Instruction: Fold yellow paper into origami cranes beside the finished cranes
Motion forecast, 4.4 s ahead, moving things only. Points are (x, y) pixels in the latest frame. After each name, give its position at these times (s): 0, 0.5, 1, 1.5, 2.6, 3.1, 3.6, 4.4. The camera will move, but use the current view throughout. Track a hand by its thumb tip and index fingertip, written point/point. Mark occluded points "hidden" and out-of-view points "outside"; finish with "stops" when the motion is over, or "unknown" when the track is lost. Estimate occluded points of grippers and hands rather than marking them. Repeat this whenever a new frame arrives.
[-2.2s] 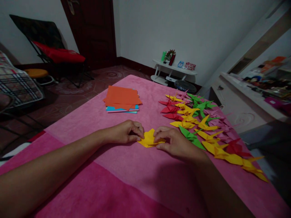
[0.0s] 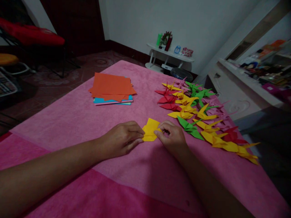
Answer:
folded yellow origami paper: (151, 130) (152, 130) (153, 130) (152, 130) (154, 112) (155, 110) (150, 113) (154, 134)
left hand: (142, 141)/(147, 140) (146, 147)/(148, 141) (146, 145)/(149, 140) (146, 145)/(149, 142) (139, 117)/(136, 107) (152, 110)/(153, 109) (147, 110)/(148, 114) (155, 120)/(153, 127)
right hand: (156, 131)/(160, 135) (160, 131)/(162, 134) (160, 131)/(163, 135) (159, 131)/(161, 130) (160, 117)/(164, 119) (160, 117)/(163, 124) (152, 121)/(156, 117) (154, 122)/(154, 124)

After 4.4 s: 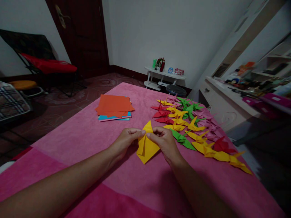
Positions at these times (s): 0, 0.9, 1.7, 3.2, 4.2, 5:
folded yellow origami paper: (147, 144) (150, 143) (142, 144) stops
left hand: (148, 132)/(147, 138) (151, 139)/(150, 141) (138, 136)/(140, 137) (134, 141)/(139, 145) (140, 145)/(139, 145) (137, 147)/(137, 148)
right hand: (147, 134)/(147, 136) (150, 132)/(151, 133) (152, 141)/(152, 137) (150, 142)/(144, 145) (144, 147)/(142, 145) (148, 143)/(148, 144)

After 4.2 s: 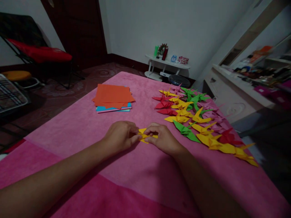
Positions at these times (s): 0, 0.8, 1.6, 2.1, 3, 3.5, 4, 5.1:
folded yellow origami paper: (145, 136) (144, 135) (137, 135) (136, 135) (146, 136) (145, 136) (146, 135) (148, 115)
left hand: (141, 137)/(140, 138) (138, 140)/(138, 140) (133, 133)/(132, 127) (134, 133)/(133, 126) (135, 134)/(141, 134) (136, 134)/(143, 134) (136, 136)/(143, 139) (151, 116)/(152, 116)
right hand: (146, 139)/(143, 138) (150, 135)/(149, 137) (140, 137)/(140, 137) (139, 136)/(139, 137) (155, 136)/(150, 135) (153, 135)/(151, 136) (155, 135)/(153, 133) (149, 122)/(152, 128)

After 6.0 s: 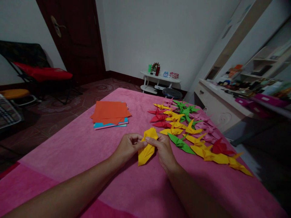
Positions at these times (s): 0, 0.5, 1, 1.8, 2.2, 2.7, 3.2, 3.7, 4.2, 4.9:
folded yellow origami paper: (148, 146) (144, 138) (141, 142) (140, 142) (146, 150) (140, 142) (138, 145) (140, 144) (138, 150) (142, 139)
left hand: (150, 143)/(146, 144) (143, 137)/(140, 139) (139, 132)/(134, 140) (146, 138)/(142, 142) (152, 146)/(149, 147) (145, 137)/(142, 139) (140, 132)/(139, 139) (149, 142)/(143, 138) (139, 127)/(138, 140) (141, 131)/(139, 139)
right hand: (147, 138)/(148, 140) (141, 140)/(142, 137) (138, 145)/(138, 144) (140, 141)/(146, 143) (150, 133)/(151, 144) (138, 145)/(139, 146) (136, 151)/(135, 147) (138, 150)/(137, 147) (134, 154)/(134, 150) (146, 135)/(143, 142)

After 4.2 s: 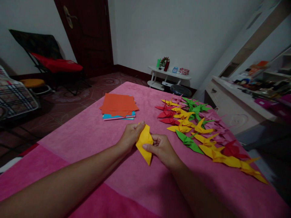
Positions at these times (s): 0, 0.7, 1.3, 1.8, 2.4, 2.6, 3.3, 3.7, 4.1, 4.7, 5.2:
folded yellow origami paper: (145, 144) (150, 133) (151, 133) (151, 132) (150, 132) (151, 132) (152, 134) (151, 137) stops
left hand: (147, 121)/(146, 134) (149, 125)/(147, 133) (152, 127)/(148, 138) (149, 125)/(147, 132) (151, 131)/(149, 126) (152, 131)/(148, 119) (152, 134)/(150, 122) (149, 141)/(150, 124) (151, 143)/(152, 118) (146, 135)/(152, 122) (149, 138)/(156, 126)
right hand: (141, 147)/(141, 144) (154, 130)/(151, 136) (152, 132)/(158, 125) (153, 131)/(155, 128) (150, 133)/(157, 126) (154, 131)/(159, 124) (155, 133)/(156, 131) (154, 140)/(153, 135) (154, 141)/(156, 139) (157, 140)/(159, 141) (155, 141)/(154, 139)

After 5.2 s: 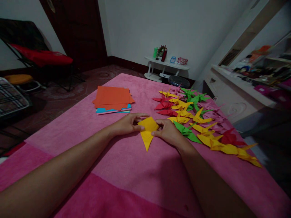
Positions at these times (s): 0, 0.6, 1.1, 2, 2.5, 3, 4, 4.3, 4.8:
left hand: (146, 130)/(153, 118) (147, 134)/(147, 132) (148, 135)/(148, 131) (138, 132)/(147, 127) (137, 133)/(145, 134) (144, 135)/(144, 133) (146, 134)/(145, 133) (145, 133)/(144, 133) (144, 133)/(145, 135)

